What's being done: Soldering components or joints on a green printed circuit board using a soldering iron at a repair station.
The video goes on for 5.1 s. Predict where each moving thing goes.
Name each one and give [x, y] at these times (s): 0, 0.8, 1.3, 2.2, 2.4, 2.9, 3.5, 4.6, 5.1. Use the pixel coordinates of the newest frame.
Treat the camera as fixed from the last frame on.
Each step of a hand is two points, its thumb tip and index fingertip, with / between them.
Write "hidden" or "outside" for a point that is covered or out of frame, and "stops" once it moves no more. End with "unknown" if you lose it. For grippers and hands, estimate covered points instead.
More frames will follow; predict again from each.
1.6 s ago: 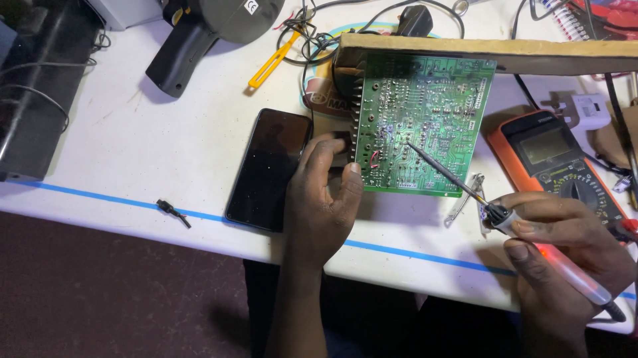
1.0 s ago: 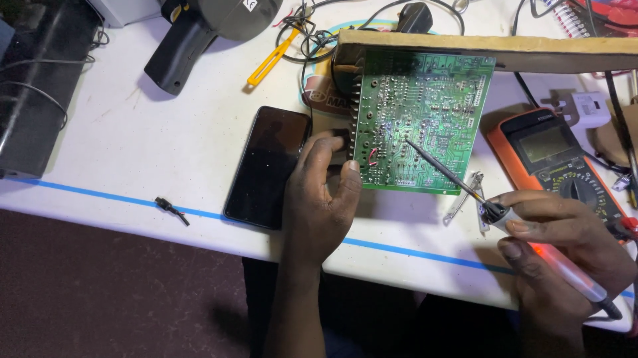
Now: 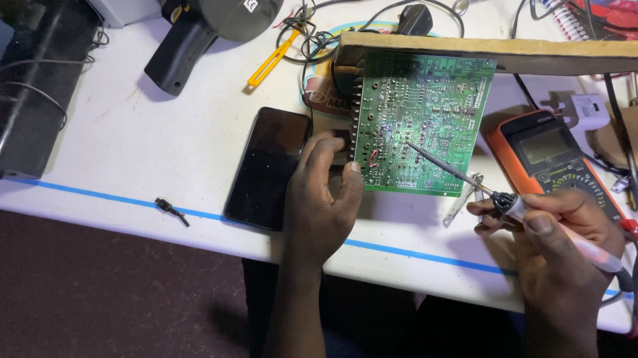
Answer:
soldering iron with translucent handle: [515, 207] [512, 209] [512, 210] [533, 210] [532, 212] [528, 216] [530, 224] [606, 202] [596, 194]
right hand: [530, 217]/[528, 203] [529, 224]/[533, 212] [527, 227]/[533, 214] [553, 221]/[553, 209] [552, 222]/[553, 210] [545, 234]/[553, 220] [550, 241]/[554, 223] outside [637, 202]/[622, 199]

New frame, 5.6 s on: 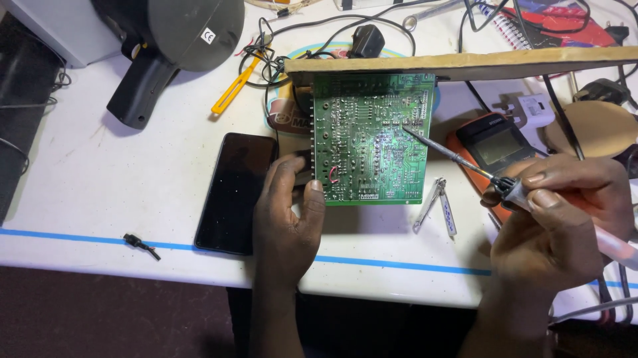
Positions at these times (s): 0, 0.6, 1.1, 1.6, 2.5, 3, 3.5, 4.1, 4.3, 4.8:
left hand: [314, 185]/[308, 162] [313, 185]/[307, 163] [314, 184]/[310, 161] [314, 184]/[310, 161] [325, 191]/[334, 171] [324, 187]/[331, 174] [326, 181]/[327, 167] [321, 184]/[323, 175] [323, 185]/[324, 178] [326, 184]/[330, 168]
right hand: [547, 203]/[546, 186] [541, 199]/[542, 188] [544, 199]/[541, 185] [560, 202]/[555, 191] [555, 192]/[549, 186] [554, 195]/[549, 185] [548, 192]/[543, 187] [548, 192]/[542, 189] [548, 194]/[540, 189] [543, 191]/[538, 185]

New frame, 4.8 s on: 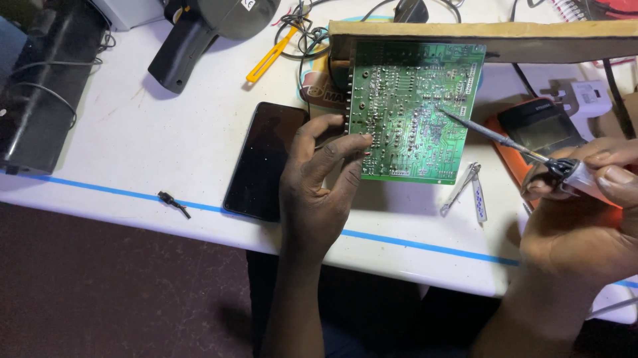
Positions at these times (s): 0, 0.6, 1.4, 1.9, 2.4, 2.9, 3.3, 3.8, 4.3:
soldering iron with translucent handle: [576, 174] [577, 171] [577, 171] [574, 170] [574, 170] [575, 170] [576, 164] [563, 157] [546, 168]
left hand: [362, 158]/[368, 141] [344, 146]/[339, 115] [339, 144]/[348, 128] stops
right hand: [604, 180]/[597, 174] [615, 172]/[606, 163] [611, 171]/[604, 166] [612, 174]/[604, 167] [608, 173]/[603, 163] [609, 170]/[602, 165] [611, 166]/[602, 158] [594, 158]/[587, 151] [568, 175]/[579, 166]

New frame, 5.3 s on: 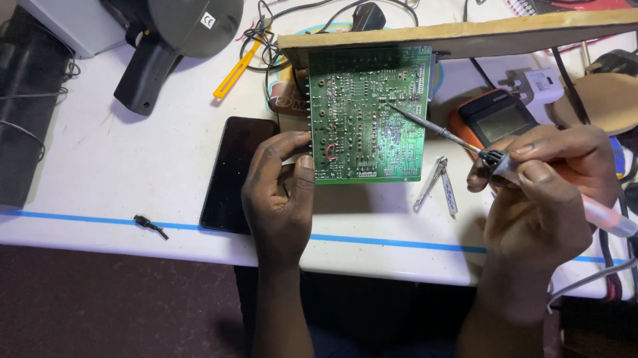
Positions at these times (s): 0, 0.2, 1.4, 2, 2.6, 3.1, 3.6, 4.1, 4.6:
soldering iron with translucent handle: [504, 166] [503, 166] outside outside [565, 159] [456, 165] [490, 169] [584, 145] [524, 147]
white spool of solder wire: hidden hidden [606, 134] [560, 182] [356, 182] [383, 187] [394, 224] [300, 198] [294, 197]
left hand: [305, 158]/[310, 140] [305, 158]/[310, 140] [588, 150]/[617, 96] [577, 214]/[564, 132] [381, 202]/[344, 142] [413, 198]/[395, 158] [422, 258]/[409, 227] [322, 203]/[318, 158] [318, 196]/[307, 146]
right hand: [534, 173]/[530, 157] [532, 171]/[528, 158] outside outside [631, 173]/[561, 137] [436, 204]/[430, 195] [451, 206]/[470, 201] [585, 183]/[606, 141] [510, 171]/[533, 123]

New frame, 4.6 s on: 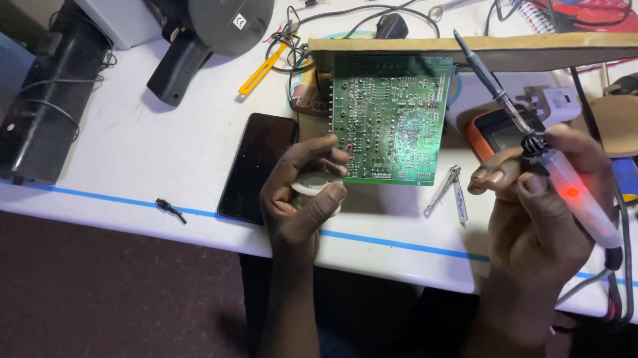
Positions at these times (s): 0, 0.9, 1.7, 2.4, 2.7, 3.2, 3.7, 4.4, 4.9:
soldering iron with translucent handle: [542, 156] [476, 167] [455, 169] stops
white spool of solder wire: [317, 188] [316, 146] stops
left hand: [340, 188]/[333, 141] [327, 128]/[341, 118] [320, 131]/[327, 124] [323, 133]/[330, 130] [321, 132]/[329, 131] [321, 132]/[329, 129] [319, 133]/[329, 134] stops
right hand: [526, 179]/[552, 134] [482, 173]/[494, 160] [464, 204]/[479, 174] [467, 203]/[475, 172] [475, 212]/[474, 175] [462, 207]/[473, 177] stops

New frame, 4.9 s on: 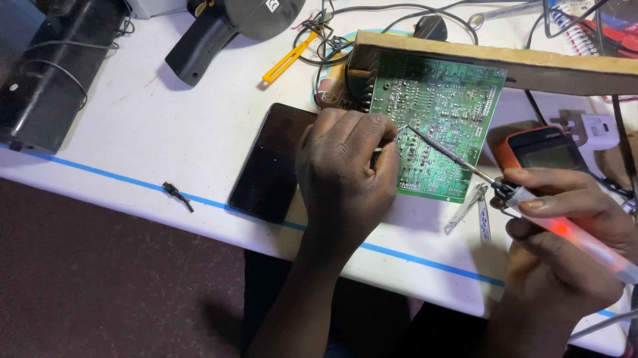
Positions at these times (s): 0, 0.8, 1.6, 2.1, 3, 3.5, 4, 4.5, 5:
right hand: [521, 237]/[532, 209] [508, 233]/[522, 217] [520, 230]/[527, 213] [531, 231]/[528, 217] [541, 231]/[537, 216] [531, 235]/[533, 218] [536, 232]/[533, 210] [535, 231]/[538, 206] [527, 222]/[531, 214]

